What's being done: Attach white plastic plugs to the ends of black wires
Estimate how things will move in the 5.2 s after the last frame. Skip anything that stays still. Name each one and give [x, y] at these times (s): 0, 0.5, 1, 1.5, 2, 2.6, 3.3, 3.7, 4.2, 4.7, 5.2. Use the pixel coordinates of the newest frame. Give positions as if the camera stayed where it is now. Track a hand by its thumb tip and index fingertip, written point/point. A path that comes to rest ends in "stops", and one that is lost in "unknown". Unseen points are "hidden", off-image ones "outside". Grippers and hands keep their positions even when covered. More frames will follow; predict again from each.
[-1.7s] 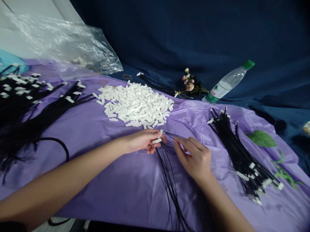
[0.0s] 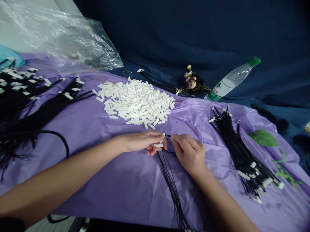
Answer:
black wire harness with white plugs: [164, 157] [165, 142] [166, 141] [166, 142] [166, 145] [166, 149] [165, 151] [165, 155] [166, 154] [165, 143] [164, 145]
left hand: [167, 137]/[166, 148] [160, 122]/[162, 131] [160, 123]/[163, 132] [160, 123]/[161, 132] [162, 126]/[163, 136] [164, 128]/[164, 141] [166, 132]/[164, 144] [167, 136]/[164, 148] [166, 134]/[164, 146] [159, 125]/[160, 133] [160, 126]/[161, 134]
right hand: [174, 139]/[172, 138] [173, 147]/[170, 145] [165, 149]/[163, 145] [190, 137]/[187, 138] [230, 127]/[226, 123] [180, 141]/[178, 140] [179, 142]/[176, 139] [174, 143]/[171, 141] [174, 142]/[170, 138] [170, 151]/[165, 151] [213, 133]/[210, 133]

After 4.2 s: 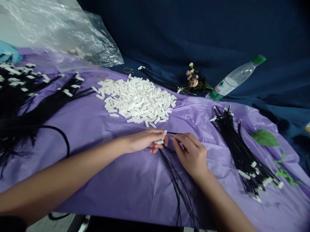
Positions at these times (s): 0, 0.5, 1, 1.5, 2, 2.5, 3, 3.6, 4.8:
black wire harness with white plugs: [167, 153] [166, 142] [166, 144] [167, 146] [167, 147] [167, 147] [167, 149] [167, 153] [170, 159]
left hand: [168, 133]/[165, 145] [160, 123]/[162, 131] [162, 125]/[163, 133] [165, 127]/[165, 137] [165, 127]/[165, 137] [165, 127]/[165, 137] [166, 130]/[166, 140] [168, 134]/[166, 146] [171, 139]/[167, 151]
right hand: [175, 141]/[172, 137] [172, 150]/[166, 150] [216, 133]/[213, 132] [180, 143]/[178, 141] [180, 142]/[178, 142] [181, 141]/[178, 141] [181, 139]/[178, 142] [176, 140]/[174, 138] [177, 139]/[176, 140]

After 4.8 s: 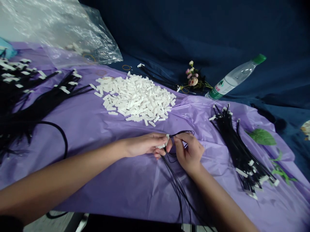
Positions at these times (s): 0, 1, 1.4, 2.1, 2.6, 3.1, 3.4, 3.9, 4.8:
black wire harness with white plugs: [170, 157] [170, 159] [169, 153] [165, 134] [161, 137] [160, 140] stops
left hand: [170, 138]/[167, 150] [170, 142]/[166, 155] [170, 132]/[167, 145] [156, 115]/[155, 125] [153, 113]/[148, 124] [149, 113]/[146, 123] [148, 111]/[145, 122] stops
right hand: [176, 138]/[175, 139] [174, 144]/[171, 144] [174, 140]/[173, 132] [166, 148]/[165, 147] [164, 158]/[161, 154] [166, 158]/[166, 159] [166, 158]/[159, 156] [163, 158]/[163, 161] [159, 162]/[156, 151]

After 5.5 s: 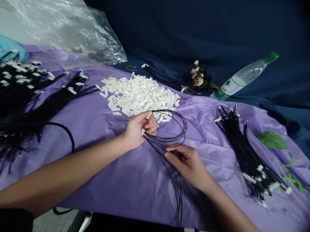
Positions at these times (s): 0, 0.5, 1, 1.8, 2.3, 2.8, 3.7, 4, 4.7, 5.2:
black wire harness with white plugs: [164, 140] [165, 141] [165, 141] [165, 142] [165, 143] [165, 143] [166, 143] [166, 140] [169, 142] [171, 147]
left hand: [150, 113]/[148, 123] [152, 113]/[149, 124] [152, 114]/[149, 124] [153, 115]/[150, 125] [153, 115]/[151, 125] [153, 116]/[151, 126] [154, 116]/[152, 126] [153, 114]/[152, 124] [164, 120]/[163, 126] [166, 122]/[166, 121]
right hand: [167, 155]/[165, 152] [169, 151]/[168, 153] [169, 151]/[169, 154] [170, 149]/[169, 152] [167, 153]/[167, 159] [167, 150]/[166, 161] [175, 148]/[171, 149] [178, 155]/[176, 151] [234, 134]/[218, 131] [184, 144]/[182, 141]

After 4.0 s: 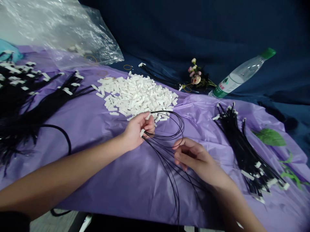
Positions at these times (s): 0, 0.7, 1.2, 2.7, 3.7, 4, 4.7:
black wire harness with white plugs: [163, 140] [166, 142] [168, 146] [168, 151] [169, 152] [169, 152] [167, 149]
left hand: [150, 114]/[149, 124] [160, 120]/[160, 125] [163, 121]/[163, 121] [166, 128]/[168, 127] [168, 133]/[168, 130] [168, 133]/[168, 130] [165, 128]/[166, 126]
right hand: [174, 154]/[173, 150] [230, 132]/[215, 130] [181, 143]/[178, 140] [177, 146]/[174, 143] [172, 144]/[170, 143] [171, 143]/[169, 142] [174, 144]/[172, 136]

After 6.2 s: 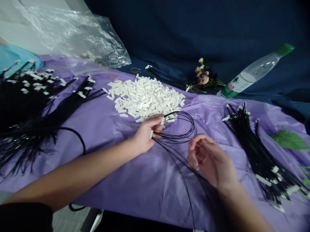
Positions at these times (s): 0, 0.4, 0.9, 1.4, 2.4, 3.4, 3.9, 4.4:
black wire harness with white plugs: [173, 139] [175, 141] [178, 147] stops
left hand: [164, 119]/[163, 117] [166, 121]/[166, 119] [172, 125]/[172, 123] [172, 127]/[173, 125] stops
right hand: [201, 140]/[193, 144] [247, 127]/[230, 132] [188, 146]/[186, 146] [187, 146]/[184, 147] [189, 143]/[188, 145] [190, 145]/[187, 143] stops

